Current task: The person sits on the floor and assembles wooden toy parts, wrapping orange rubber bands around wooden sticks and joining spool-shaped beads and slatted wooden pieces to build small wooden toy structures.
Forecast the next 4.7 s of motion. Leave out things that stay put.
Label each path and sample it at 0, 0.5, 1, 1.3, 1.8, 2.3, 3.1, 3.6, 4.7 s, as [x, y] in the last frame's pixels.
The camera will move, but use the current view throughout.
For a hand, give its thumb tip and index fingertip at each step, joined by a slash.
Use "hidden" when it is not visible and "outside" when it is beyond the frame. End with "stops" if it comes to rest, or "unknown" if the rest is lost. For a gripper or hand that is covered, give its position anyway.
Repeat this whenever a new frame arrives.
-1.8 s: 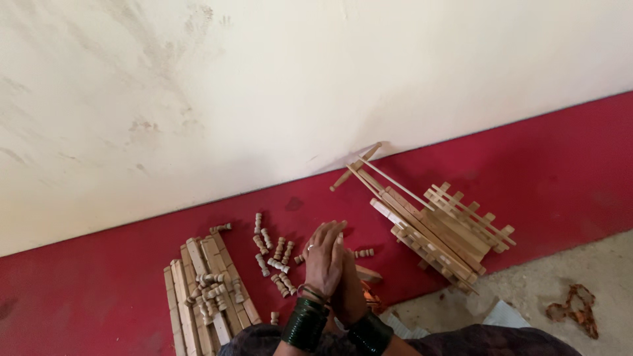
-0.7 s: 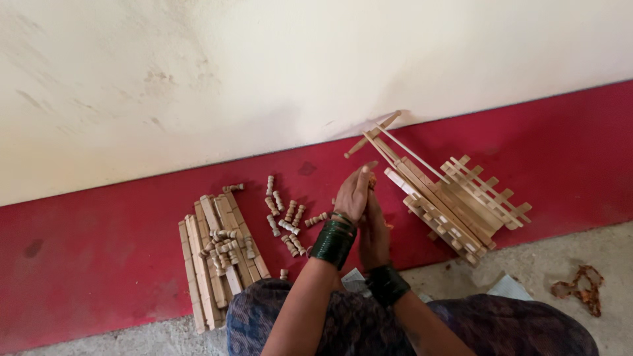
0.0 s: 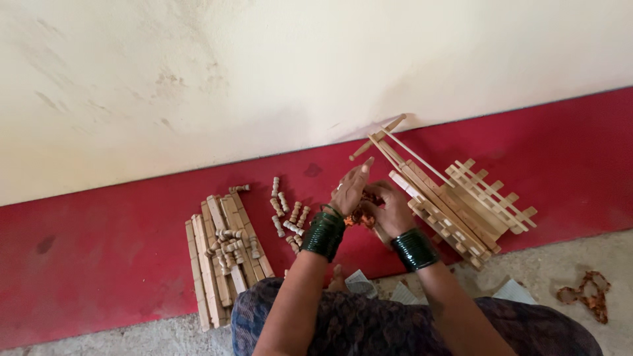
square wooden stick: [370, 218] [359, 215] [372, 217] [375, 217] [366, 221] [366, 225] [365, 232] [377, 224] [380, 221]
orange patterned cloth rag: [360, 218] [365, 235] [367, 231] [367, 231] [372, 239] [368, 234] [376, 253] [378, 236] hidden
left hand: [367, 168]/[372, 158] [353, 195]/[368, 172] [380, 189]/[382, 183] [378, 186]/[381, 186] [369, 184]/[368, 184] [384, 184]/[381, 185] [358, 194]/[353, 200] [387, 204]/[375, 201] [379, 198]/[385, 188]
right hand: [361, 203]/[360, 192] [375, 235]/[374, 222] [373, 232]/[373, 218] [371, 227]/[372, 215] [374, 239]/[378, 225] [372, 227]/[373, 217] [391, 247]/[385, 229] [375, 237]/[371, 228] [367, 231]/[366, 218]

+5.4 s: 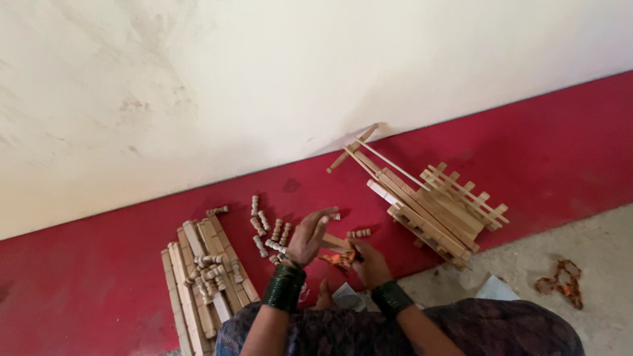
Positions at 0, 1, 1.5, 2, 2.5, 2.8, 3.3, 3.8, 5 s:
square wooden stick: [334, 242] [415, 192] [442, 210] stops
square wooden stick: [236, 259] [236, 259] [236, 259] [236, 259] [235, 260] [241, 250] [252, 228] [278, 211] [335, 247]
orange patterned cloth rag: [341, 260] [445, 222] [469, 201] [413, 213] [389, 237] [384, 243] [385, 251] [386, 245] [357, 252]
left hand: [326, 216]/[334, 207] [272, 241]/[284, 233] [283, 242]/[288, 236] [278, 271]/[253, 263] [278, 276]/[262, 276] [278, 272]/[271, 272] [284, 234]/[273, 227] [249, 245]/[255, 233] [302, 235]/[309, 230]
right hand: [355, 259]/[352, 242] [458, 215]/[462, 202] [479, 195]/[480, 190] [425, 216]/[428, 200] [401, 238]/[399, 225] [396, 243]/[393, 232] [399, 250]/[394, 238] [393, 247]/[394, 232] [354, 245]/[350, 234]

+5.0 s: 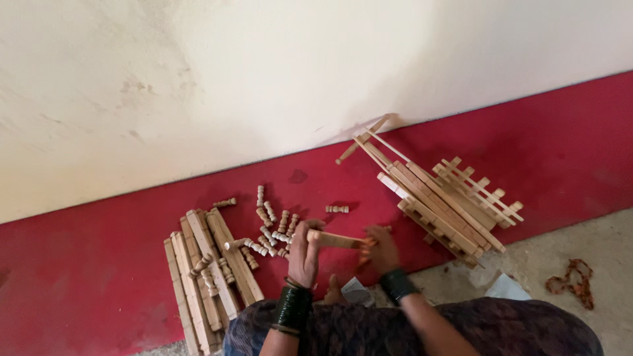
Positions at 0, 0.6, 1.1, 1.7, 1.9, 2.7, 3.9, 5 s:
square wooden stick: [346, 242] [326, 216] [337, 211] [344, 206] [342, 222] [344, 223] [347, 223] [354, 217]
orange patterned cloth rag: [367, 247] [344, 212] [350, 227] [352, 235] [353, 238] [349, 228] hidden hidden
left hand: [317, 231]/[322, 225] [314, 206]/[315, 196] [323, 196]/[330, 179] [341, 180]/[334, 165] [331, 183]/[323, 163] [348, 185]/[346, 183] [336, 196]/[345, 193] [359, 206]/[348, 189]
right hand: [364, 240]/[360, 229] [351, 205]/[343, 193] [344, 227]/[351, 207] [348, 205]/[341, 191] [346, 234]/[351, 216] [334, 228]/[341, 222] [350, 237]/[359, 224] [362, 211]/[349, 206]

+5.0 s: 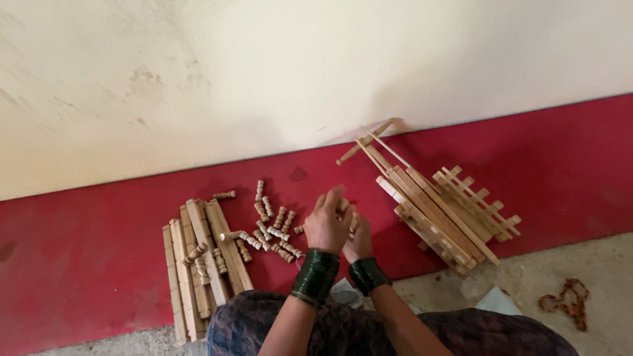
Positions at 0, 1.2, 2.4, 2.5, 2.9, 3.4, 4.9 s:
square wooden stick: [346, 218] [342, 212] [327, 220] [328, 214] [328, 215] hidden [345, 240]
orange patterned cloth rag: hidden hidden [345, 236] [334, 219] [339, 224] hidden [353, 255]
left hand: [351, 206]/[340, 189] [343, 200]/[331, 190] [308, 205]/[306, 186] [318, 194]/[314, 180] [319, 203]/[318, 181] [332, 201]/[332, 186] [335, 230]/[346, 209]
right hand: [356, 212]/[344, 207] [339, 218]/[338, 208] [343, 233]/[342, 215] [336, 223]/[333, 200] [331, 232]/[335, 209] [312, 222]/[322, 210] [343, 251]/[352, 239]

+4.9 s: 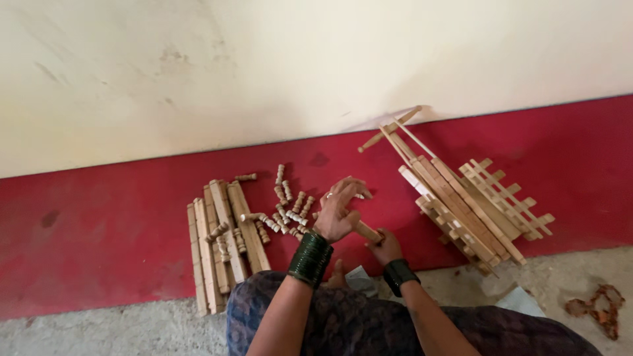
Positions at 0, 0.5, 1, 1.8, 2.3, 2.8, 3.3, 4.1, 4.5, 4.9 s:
square wooden stick: [363, 228] [373, 227] [362, 232] [356, 224] [360, 222] [363, 220] [359, 216] [365, 224] [359, 216] [358, 196]
orange patterned cloth rag: [371, 243] [389, 242] [407, 241] [378, 241] [378, 238] [378, 235] [355, 227] [367, 232] [375, 240] [362, 197]
left hand: [354, 217]/[366, 197] [371, 205]/[382, 201] [341, 207]/[357, 199] [344, 191]/[353, 181] [372, 190]/[377, 184] [361, 178]/[361, 165] [367, 185]/[365, 171] [376, 201]/[352, 193] [351, 199]/[346, 188] [354, 192]/[358, 177]
right hand: [360, 239]/[370, 227] [366, 236]/[369, 225] [409, 231]/[403, 223] [380, 224]/[369, 219] [371, 210]/[361, 199] [381, 219]/[368, 219] [361, 216]/[354, 210] [355, 223]/[352, 205] [368, 237]/[371, 223] [356, 203]/[357, 185]

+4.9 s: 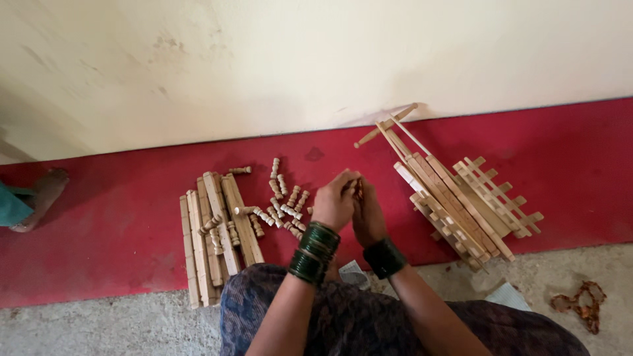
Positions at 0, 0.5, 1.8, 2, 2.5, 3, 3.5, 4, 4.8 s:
square wooden stick: [354, 191] [347, 218] hidden hidden [347, 224] [348, 226] [357, 225] [330, 232] [441, 171]
orange patterned cloth rag: [358, 192] [369, 245] hidden hidden hidden hidden hidden hidden hidden
left hand: [350, 187]/[354, 172] [324, 189]/[322, 184] [370, 197]/[374, 187] [356, 192]/[360, 183] [329, 205]/[338, 188] [332, 202]/[338, 197] [348, 207]/[359, 199] [301, 216]/[316, 209] [231, 238]/[215, 234]
right hand: [352, 197]/[353, 179] [362, 242]/[364, 238] [363, 211]/[356, 208] [355, 209]/[348, 204] [359, 234]/[364, 225] [343, 228]/[346, 217] [350, 234]/[355, 223] [360, 242]/[359, 231] [474, 199]/[475, 198]

